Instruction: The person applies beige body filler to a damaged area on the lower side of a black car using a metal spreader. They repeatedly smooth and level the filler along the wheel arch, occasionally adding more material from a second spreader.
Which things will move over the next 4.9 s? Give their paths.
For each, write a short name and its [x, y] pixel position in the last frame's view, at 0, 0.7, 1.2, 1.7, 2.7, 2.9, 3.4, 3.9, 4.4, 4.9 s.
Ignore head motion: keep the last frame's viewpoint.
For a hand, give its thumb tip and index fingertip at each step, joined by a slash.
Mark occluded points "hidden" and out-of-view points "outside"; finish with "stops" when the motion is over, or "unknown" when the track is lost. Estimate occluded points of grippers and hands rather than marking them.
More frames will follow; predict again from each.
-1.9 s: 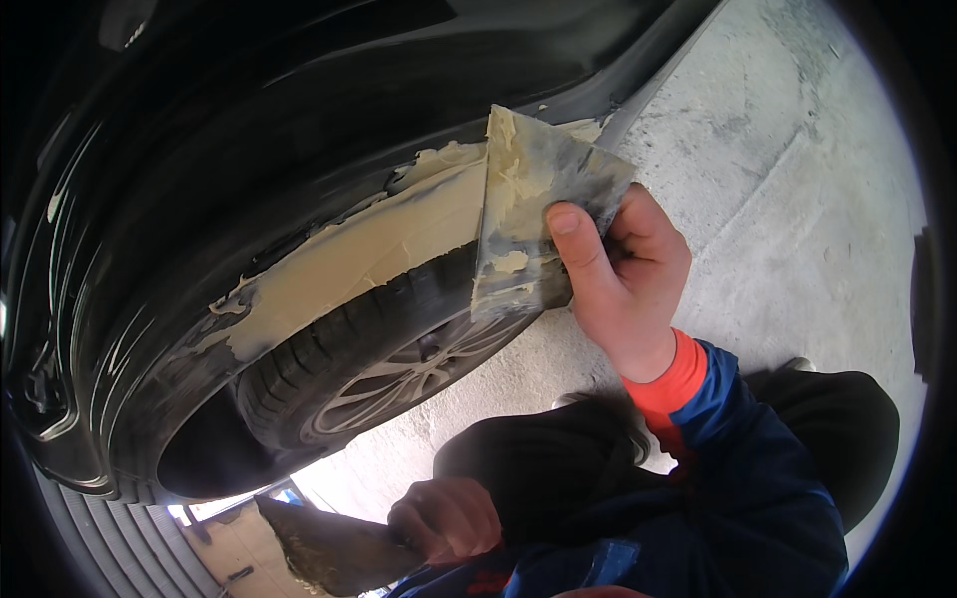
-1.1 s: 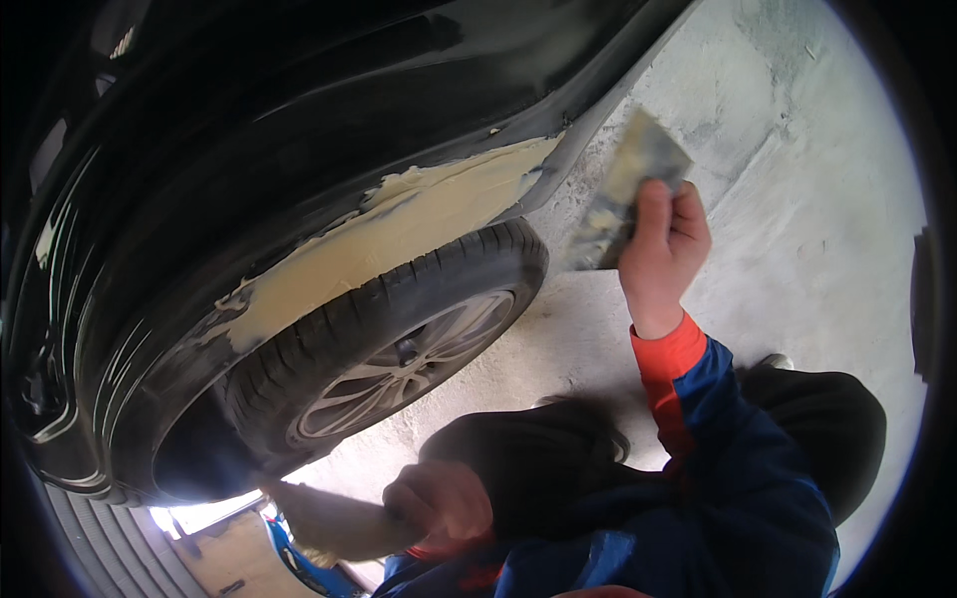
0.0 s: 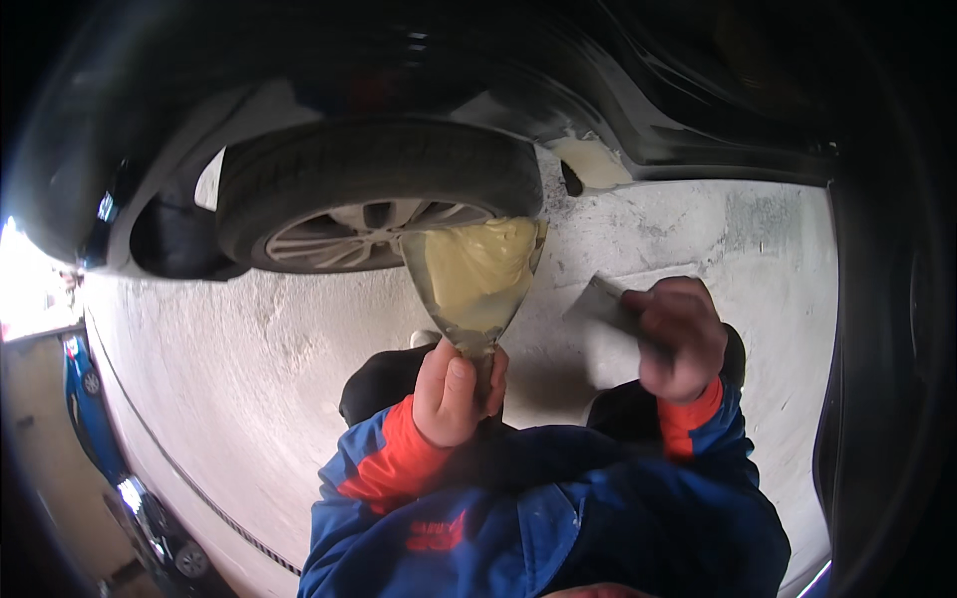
flat rectangular metal spreader: [613, 311] [608, 298] [573, 214] [568, 191] [565, 196] [561, 179] [566, 178] [572, 192] [570, 185] [575, 180]
handled putty knife with beige filler: [473, 287] [370, 345] [327, 379] [317, 395] [379, 305] [392, 299] [400, 296] [407, 288] [390, 292] [414, 281]
left hand: [457, 360]/[499, 347] [346, 432]/[422, 389] [315, 453]/[351, 389] [309, 454]/[348, 377] [356, 359]/[436, 301] [364, 353]/[445, 298] [376, 349]/[450, 295] [384, 340]/[460, 293] [357, 348]/[452, 328] [389, 337]/[465, 291]
right hand: [637, 339]/[630, 312] [614, 343]/[596, 324] [564, 229]/[569, 222] [553, 210]/[563, 195] [548, 219]/[567, 205] [547, 206]/[566, 189] [558, 203]/[572, 191] [558, 215]/[577, 199] [561, 209]/[573, 195] [561, 204]/[582, 191]

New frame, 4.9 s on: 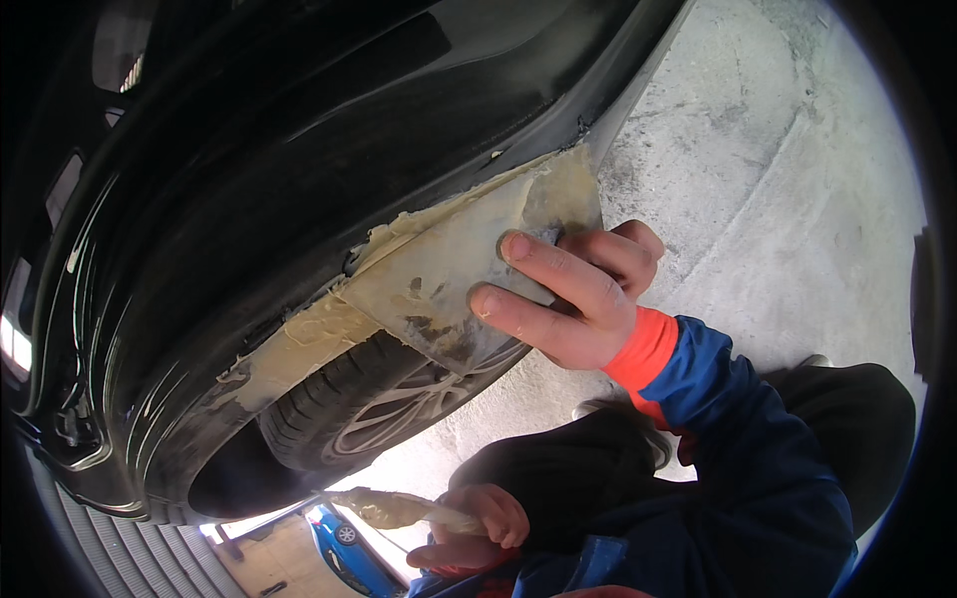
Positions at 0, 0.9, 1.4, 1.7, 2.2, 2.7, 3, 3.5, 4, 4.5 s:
flat rectangular metal spreader: [473, 263] [496, 253] [533, 275] [523, 237] [636, 266] [676, 520] [624, 450] [366, 352] [424, 316] [473, 282]
handled putty knife with beige filler: [389, 508] [390, 505] [393, 504] [398, 500] [432, 496] [573, 445] [389, 533] [371, 548] stops
left hand: [398, 557]/[452, 490] [398, 553]/[458, 486] [402, 554]/[459, 486] [399, 556]/[466, 488] [444, 524]/[516, 481] [533, 496]/[577, 462] [422, 554]/[493, 526] [413, 544]/[456, 540] [412, 541]/[461, 545] [421, 545]/[463, 544]
right hand: [504, 298]/[474, 293] [531, 286]/[499, 287] [558, 304]/[529, 306] [552, 267]/[522, 262] [618, 342]/[626, 342] [656, 514]/[630, 506] [646, 455]/[620, 439] [388, 386]/[457, 373] [434, 350]/[482, 325] [476, 320]/[537, 315]

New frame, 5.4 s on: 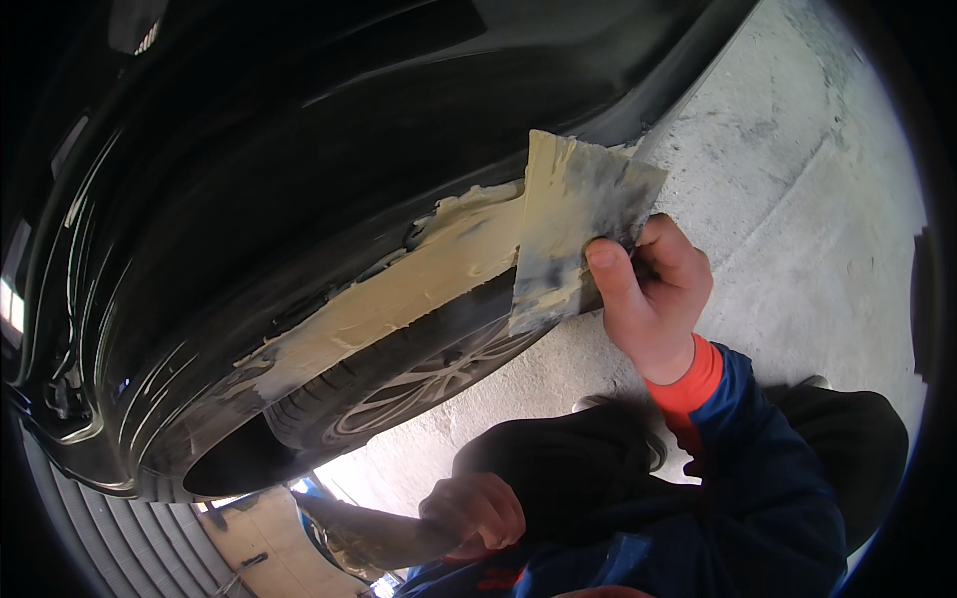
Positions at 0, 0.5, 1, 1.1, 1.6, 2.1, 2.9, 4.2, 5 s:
flat rectangular metal spreader: [576, 221] [605, 202] [693, 190] [731, 246] [550, 444] [420, 299] [563, 224] [527, 357] [505, 260]
handled putty knife with beige filler: [369, 538] [370, 538] [376, 534] [401, 530] [394, 508] [363, 528] [363, 544] [384, 499] [370, 519]
left hand: [424, 534]/[471, 527] [425, 538]/[471, 527] [433, 535]/[479, 528] [445, 533]/[497, 531] [445, 533]/[474, 539] [427, 541]/[443, 546] [434, 550]/[454, 557] [435, 527]/[472, 544] [439, 538]/[457, 541]
right hand: [576, 251]/[614, 260] [616, 223]/[629, 228] [713, 202]/[699, 221] [728, 222]/[699, 253] [530, 435]/[552, 412] [445, 341]/[508, 329] [572, 245]/[598, 248] [532, 361]/[567, 360] [519, 285]/[563, 288]

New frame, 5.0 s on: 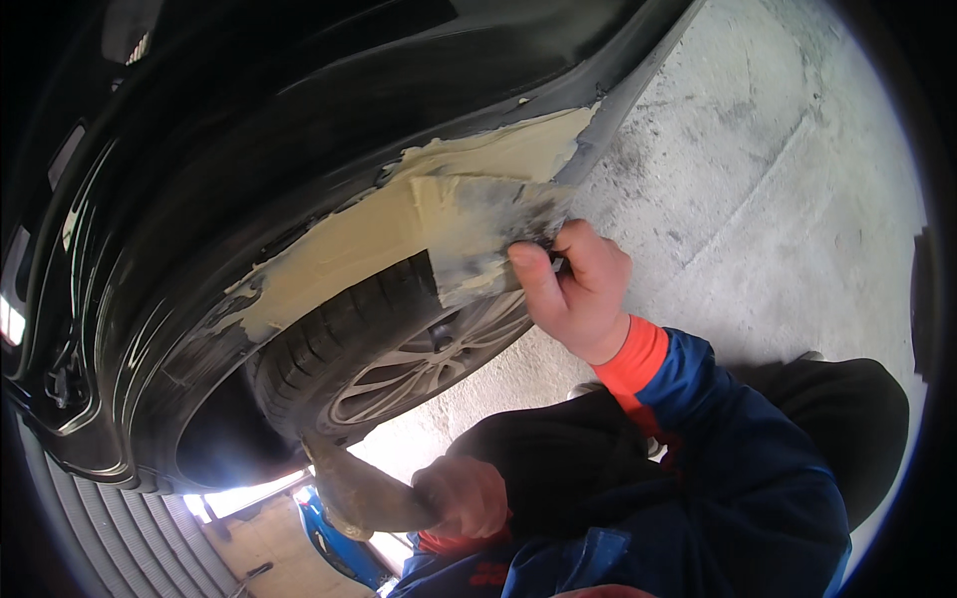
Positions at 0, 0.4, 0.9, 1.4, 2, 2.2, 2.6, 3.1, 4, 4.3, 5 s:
flat rectangular metal spreader: [481, 232] [543, 200] [659, 193] [544, 436] [485, 229] [483, 206] [549, 171] [685, 166] outside [667, 541] outside
handled putty knife with beige filler: [359, 493] [363, 497] [382, 495] [435, 475] [423, 474] [413, 477] [411, 475] [453, 459] [530, 521] [525, 558] [471, 525]
left hand: [429, 515]/[446, 514] [445, 535]/[455, 518] [449, 513]/[478, 514] [480, 466]/[522, 474] [463, 502]/[499, 503] [462, 507]/[497, 504] [483, 522]/[497, 497] [475, 489]/[526, 481] [496, 579]/[556, 572] outside outside/[557, 523]
right hand: [495, 253]/[539, 256] [552, 213]/[579, 217] [658, 192]/[643, 223] [524, 374]/[541, 416] [529, 263]/[583, 281] [519, 244]/[567, 263] [574, 196]/[593, 212] [692, 163]/[669, 198] outside [714, 558]/[665, 549] outside

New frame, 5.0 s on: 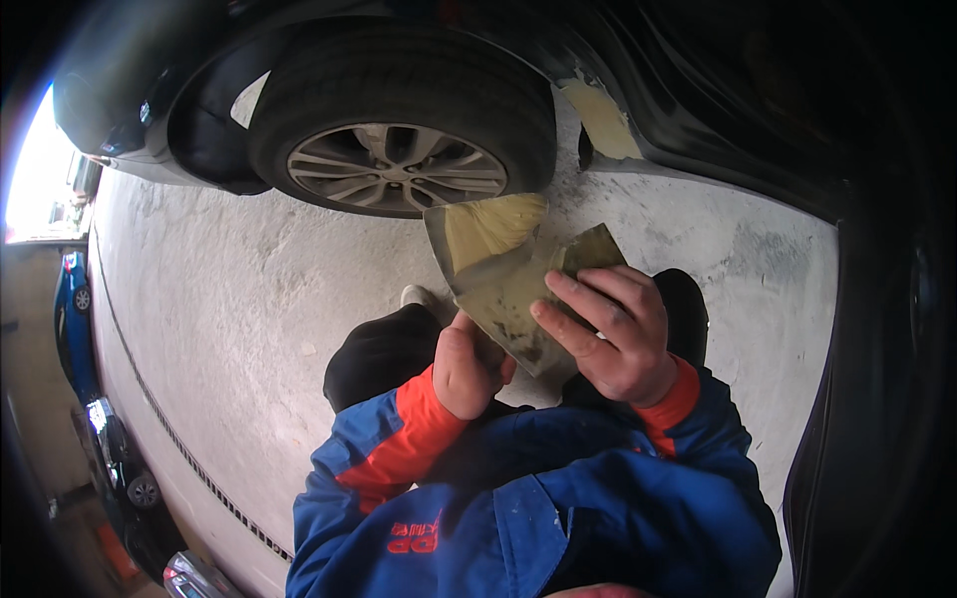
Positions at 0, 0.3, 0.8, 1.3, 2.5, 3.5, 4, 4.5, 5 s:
flat rectangular metal spreader: [535, 299] [521, 285] [591, 255] [596, 189] [586, 166] [580, 166] [685, 251] [578, 241] [550, 113]
handled putty knife with beige filler: [481, 247] [483, 236] [403, 246] [438, 217] [408, 188] [424, 188] [495, 227] [470, 211] [366, 212]
left hand: [436, 326]/[506, 291] [426, 341]/[500, 293] [356, 331]/[441, 303] [384, 281]/[472, 253] [378, 231]/[452, 208] [392, 228]/[467, 211] [475, 228]/[497, 265] [466, 216]/[504, 229] [379, 231]/[418, 234]
right hand: [568, 333]/[548, 303] [545, 320]/[523, 284] [620, 284]/[602, 249] [585, 217]/[593, 186] [567, 168]/[583, 157] [562, 182]/[578, 165] [651, 252]/[674, 233] [597, 265]/[597, 232] [539, 140]/[557, 151]

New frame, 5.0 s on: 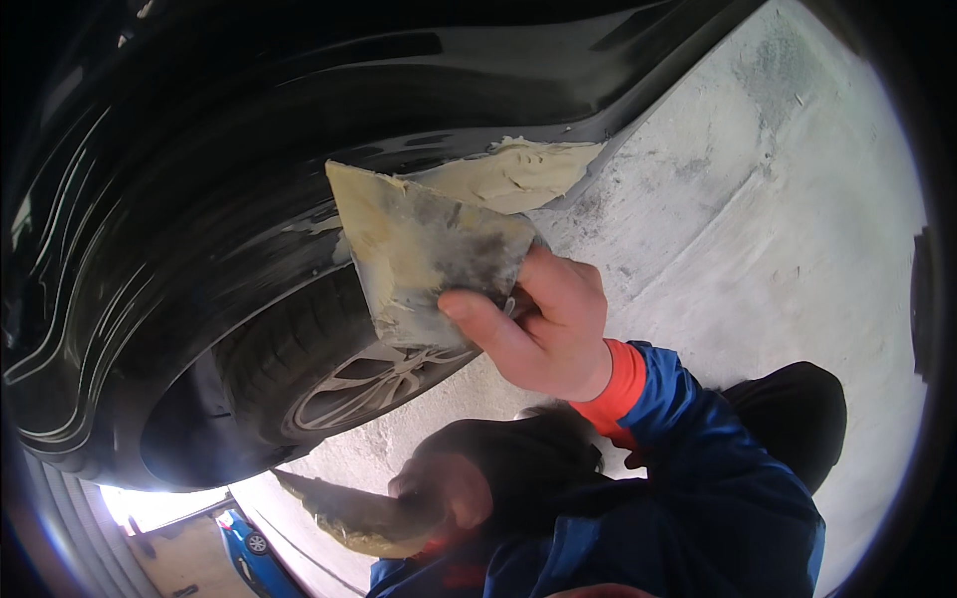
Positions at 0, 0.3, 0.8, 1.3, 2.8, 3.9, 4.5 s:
flat rectangular metal spreader: [422, 254] [475, 231] [517, 210] [546, 200] [668, 219] [595, 208] [556, 198]
handled putty knife with beige filler: [359, 517] [349, 521] [353, 514] [352, 504] [408, 483] [377, 491] [369, 498]
left hand: [393, 509]/[421, 507] [425, 519]/[449, 488] [417, 509]/[446, 474] [419, 509]/[445, 471] [446, 479]/[506, 452] [446, 505]/[469, 498] [441, 511]/[461, 497]
right hand: [443, 307]/[481, 288] [477, 264]/[512, 265] [525, 231]/[536, 233] [551, 216]/[556, 216] [700, 202]/[670, 215] [617, 222]/[622, 228] [567, 207]/[572, 215]

